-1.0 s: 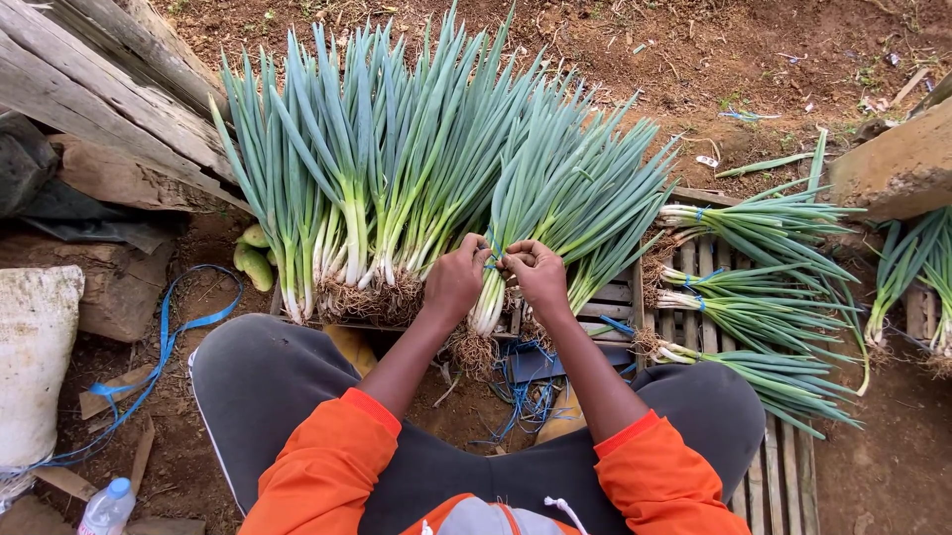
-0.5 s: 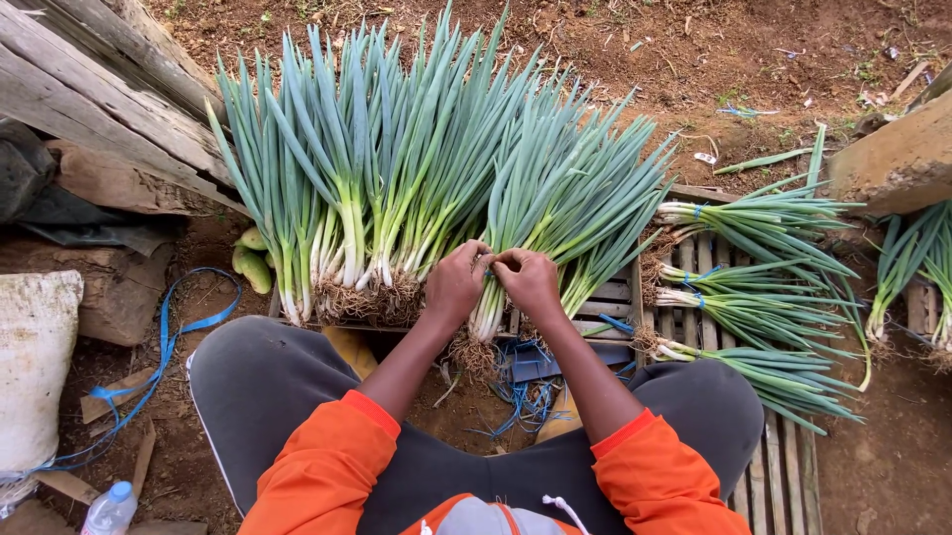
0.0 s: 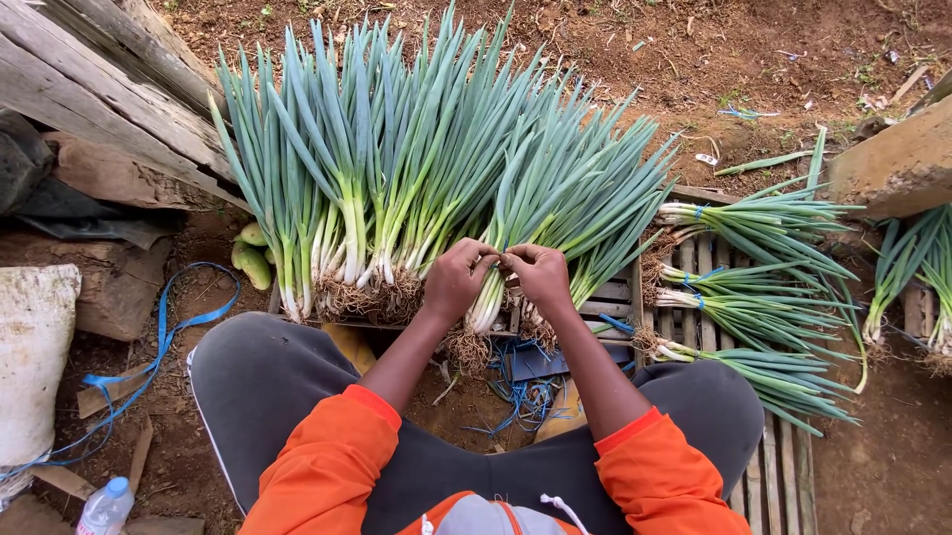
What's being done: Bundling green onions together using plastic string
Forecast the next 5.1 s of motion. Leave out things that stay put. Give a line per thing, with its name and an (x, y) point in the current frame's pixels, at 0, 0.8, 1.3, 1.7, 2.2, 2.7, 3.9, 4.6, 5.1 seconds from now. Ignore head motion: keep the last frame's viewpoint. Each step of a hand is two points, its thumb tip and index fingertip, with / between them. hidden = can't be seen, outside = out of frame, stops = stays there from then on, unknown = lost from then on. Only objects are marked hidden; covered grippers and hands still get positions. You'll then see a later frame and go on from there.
right hand: (505, 256)/(504, 254) (500, 255)/(498, 253) (505, 254)/(506, 251) (507, 256)/(510, 253) (508, 264)/(520, 256) (506, 264)/(522, 267) (505, 265)/(507, 268) stops

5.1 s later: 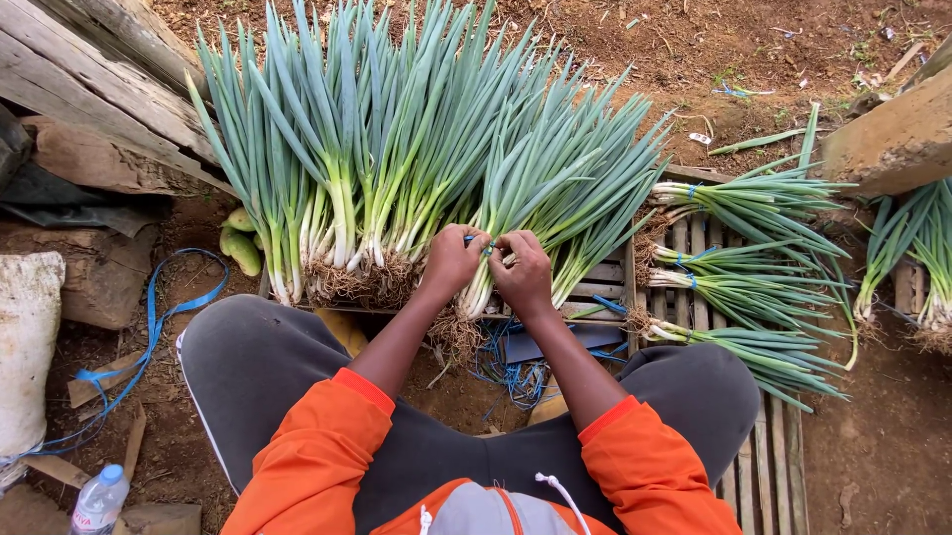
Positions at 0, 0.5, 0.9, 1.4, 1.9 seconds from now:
left hand: (484, 239)/(484, 239) (474, 229)/(476, 233) (473, 228)/(473, 231) (470, 229)/(471, 233) (506, 272)/(488, 231)
right hand: (499, 251)/(497, 249) (500, 252)/(498, 250) (494, 250)/(497, 248) (498, 245)/(499, 249) (515, 225)/(512, 232)

